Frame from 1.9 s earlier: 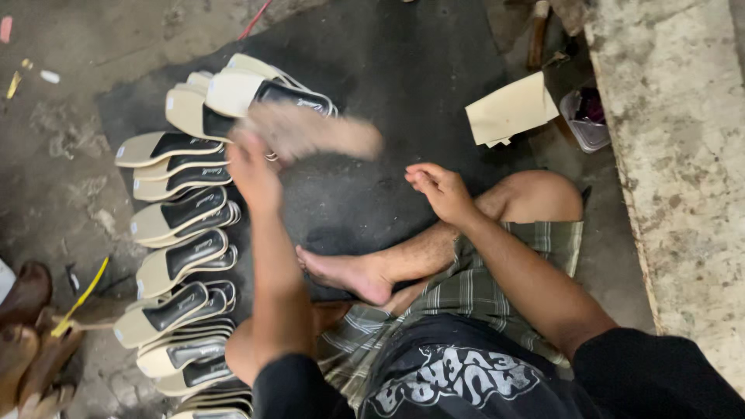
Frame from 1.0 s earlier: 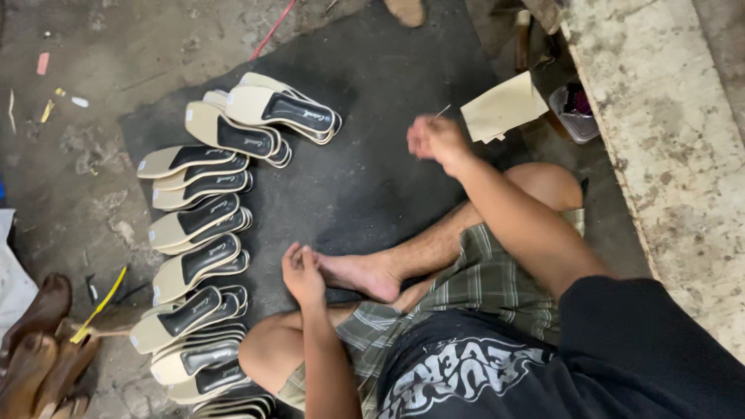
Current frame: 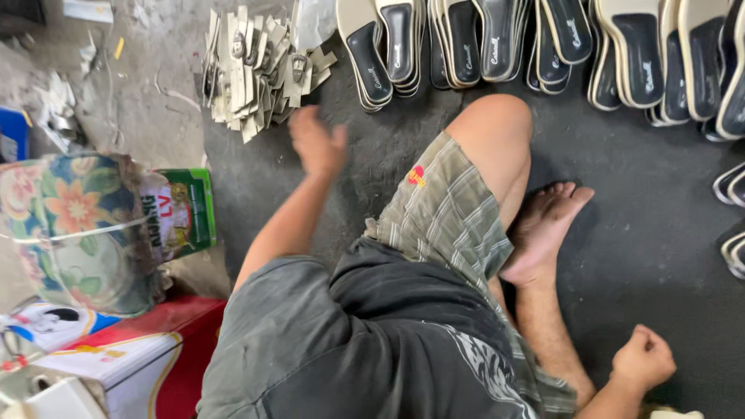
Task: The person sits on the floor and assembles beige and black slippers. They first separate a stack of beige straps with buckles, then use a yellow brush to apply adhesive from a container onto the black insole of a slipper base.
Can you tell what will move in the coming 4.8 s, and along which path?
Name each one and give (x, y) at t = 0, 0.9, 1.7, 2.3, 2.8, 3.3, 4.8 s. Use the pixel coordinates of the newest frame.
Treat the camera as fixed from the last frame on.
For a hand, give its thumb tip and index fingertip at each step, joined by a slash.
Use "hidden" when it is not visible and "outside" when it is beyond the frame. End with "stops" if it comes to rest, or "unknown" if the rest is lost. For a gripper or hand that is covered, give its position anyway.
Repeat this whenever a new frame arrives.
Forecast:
bundle of beige buckled straps: (242, 72) (230, 102) (715, 263) (691, 300) (685, 297) (632, 275) (647, 261)
left hand: (340, 128)/(312, 105) (241, 140)/(207, 100) (618, 277)/(623, 206) (611, 304)/(591, 245) (606, 295)/(603, 276) (589, 296)/(587, 277) (601, 277)/(595, 263)
right hand: (643, 328)/(643, 324) (663, 346)/(661, 341) (663, 323)/(681, 304) (657, 316)/(658, 291) (654, 317)/(678, 298) (677, 326)/(686, 316) (696, 246)/outside

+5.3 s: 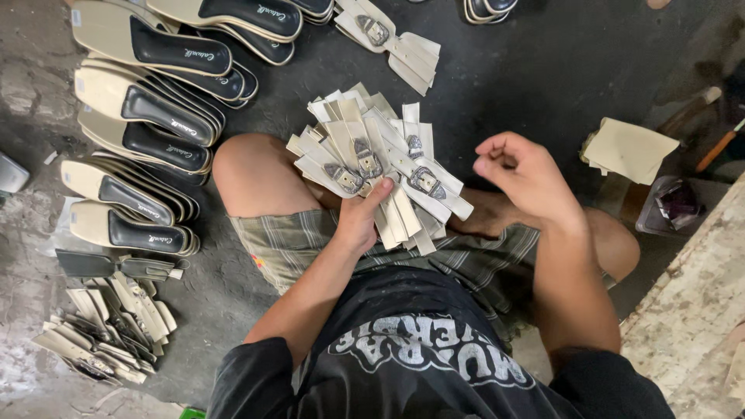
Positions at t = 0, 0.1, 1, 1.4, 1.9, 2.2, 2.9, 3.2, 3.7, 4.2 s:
bundle of beige buckled straps: (375, 169) (373, 167) (365, 167) (360, 164) (360, 161) (371, 166) (372, 155) (360, 164) (351, 171) (349, 152)
beige strap with buckle: hidden hidden hidden hidden (353, 162) (358, 75) (321, 71) stops
beige strap with buckle: hidden hidden hidden hidden hidden hidden hidden (413, 134) (420, 112) hidden
left hand: (387, 185)/(381, 164) (391, 187)/(384, 166) (387, 182)/(383, 163) (358, 175)/(372, 162) (349, 179)/(364, 162) (347, 178)/(374, 160) (346, 177)/(376, 155) (377, 182)/(377, 165) (365, 183)/(368, 166) (361, 177)/(374, 154)
right hand: (469, 169)/(471, 153) (453, 196)/(460, 165) (459, 88)/(461, 80) (384, 181)/(399, 147) (383, 180)/(383, 128) (398, 103)/(404, 38) (457, 161)/(469, 125) (460, 157)/(463, 150) (499, 128)/(501, 114) (388, 204)/(404, 138)

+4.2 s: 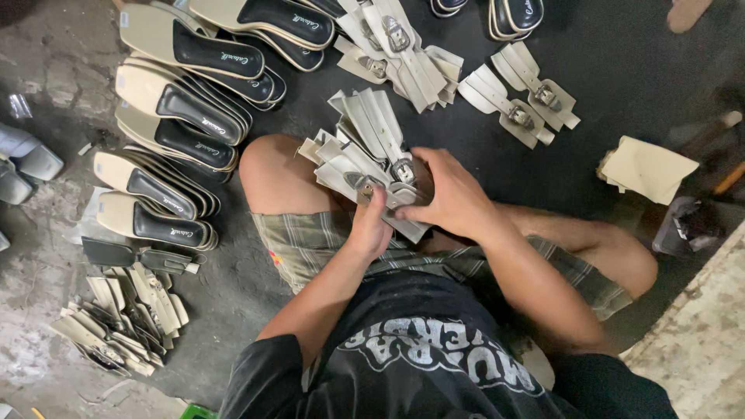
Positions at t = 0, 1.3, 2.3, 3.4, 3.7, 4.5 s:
bundle of beige buckled straps: (367, 163) (389, 182) (384, 177) hidden hidden hidden
beige strap with buckle: hidden hidden hidden (379, 197) (378, 60) hidden
black-backed strap with buckle: hidden hidden hidden hidden (377, 169) (409, 120)
left hand: (376, 188)/(388, 168) (405, 194)/(395, 174) (394, 186)/(396, 170) (368, 157)/(389, 143) (376, 188)/(380, 181) (176, 215)/(121, 229)
right hand: (402, 212)/(420, 150) (470, 152)/(473, 135) (418, 219)/(428, 198) (405, 234)/(401, 230) (414, 112)/(421, 89) (426, 122)/(419, 113)

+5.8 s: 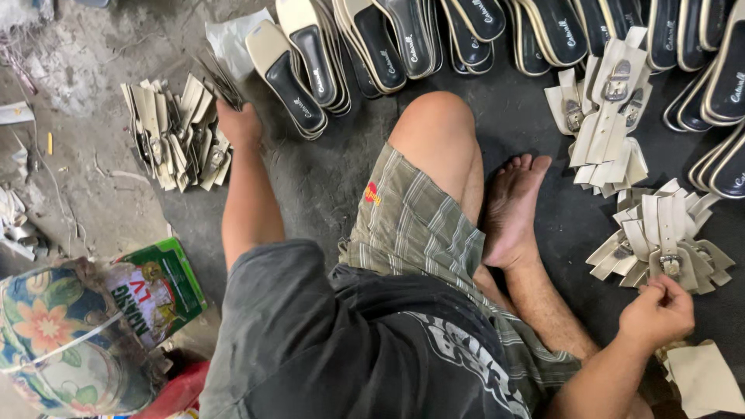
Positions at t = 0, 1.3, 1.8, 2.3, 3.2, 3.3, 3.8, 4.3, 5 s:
small bundle of beige buckled straps: hidden (252, 203) (252, 203) (218, 124) (399, 189) (510, 211) (617, 271) (608, 262) (653, 225)
left hand: (250, 104)/(229, 93) (591, 198)/(574, 164) (253, 129)/(217, 109) (242, 160)/(194, 126) (339, 193)/(336, 167) (441, 222)/(443, 192) (549, 249)/(549, 229) (574, 267)/(579, 232) (472, 199)/(474, 172)
right hand: (660, 288)/(662, 276) (625, 301)/(630, 299) (617, 299)/(618, 289) (622, 290)/(620, 284) (587, 276)/(585, 267) (557, 290)/(557, 273) (625, 317)/(626, 302) (561, 318)/(593, 279) (685, 273)/(701, 256)

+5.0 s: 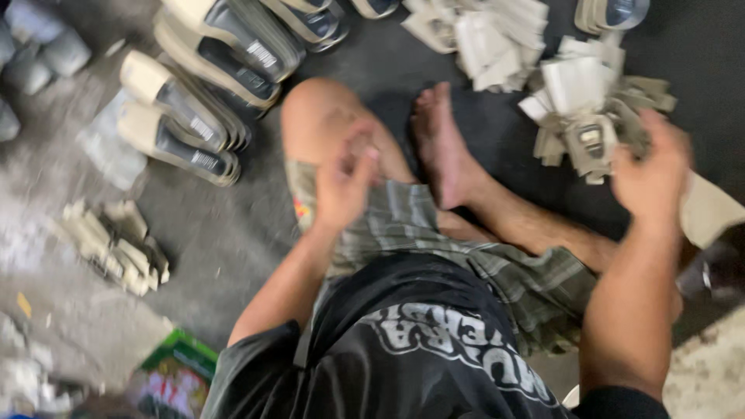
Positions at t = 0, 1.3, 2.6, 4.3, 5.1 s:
bundle of beige buckled straps: (114, 244) (131, 173) (622, 185) (624, 154) (514, 155)
left hand: (373, 153)/(368, 124) (158, 197)/(128, 194) (564, 248)/(559, 206) (246, 163)/(174, 126) (506, 191)/(503, 176)
right hand: (626, 148)/(637, 125) (595, 155)/(594, 161) (607, 222)/(575, 204) (610, 183)/(571, 150) (532, 217)/(558, 170)

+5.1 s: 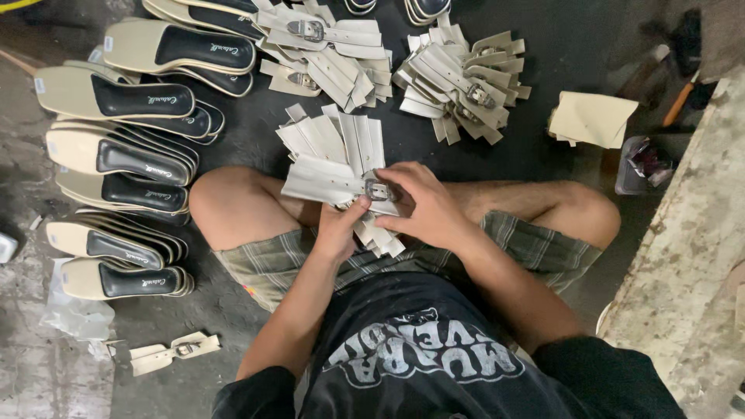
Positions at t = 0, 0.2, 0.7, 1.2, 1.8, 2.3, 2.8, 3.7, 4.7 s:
bundle of beige buckled straps: (343, 172) (355, 161) (351, 151) (359, 156) (336, 172) (330, 170) (341, 169) (311, 169) (330, 167)
left hand: (365, 199)/(364, 183) (369, 189)/(372, 175) (366, 179)/(376, 159) (374, 173)/(378, 157) (353, 180)/(352, 166) (343, 189)/(347, 168) (349, 195)/(349, 170) (313, 192)/(315, 164) (345, 198)/(337, 170)
right hand: (380, 223)/(382, 172) (398, 198)/(397, 163) (415, 181)/(422, 143) (469, 143)/(478, 96) (377, 145)/(368, 113) (432, 122)/(434, 117) (413, 154)/(410, 155) (433, 119)/(435, 95) (372, 139)/(370, 128)

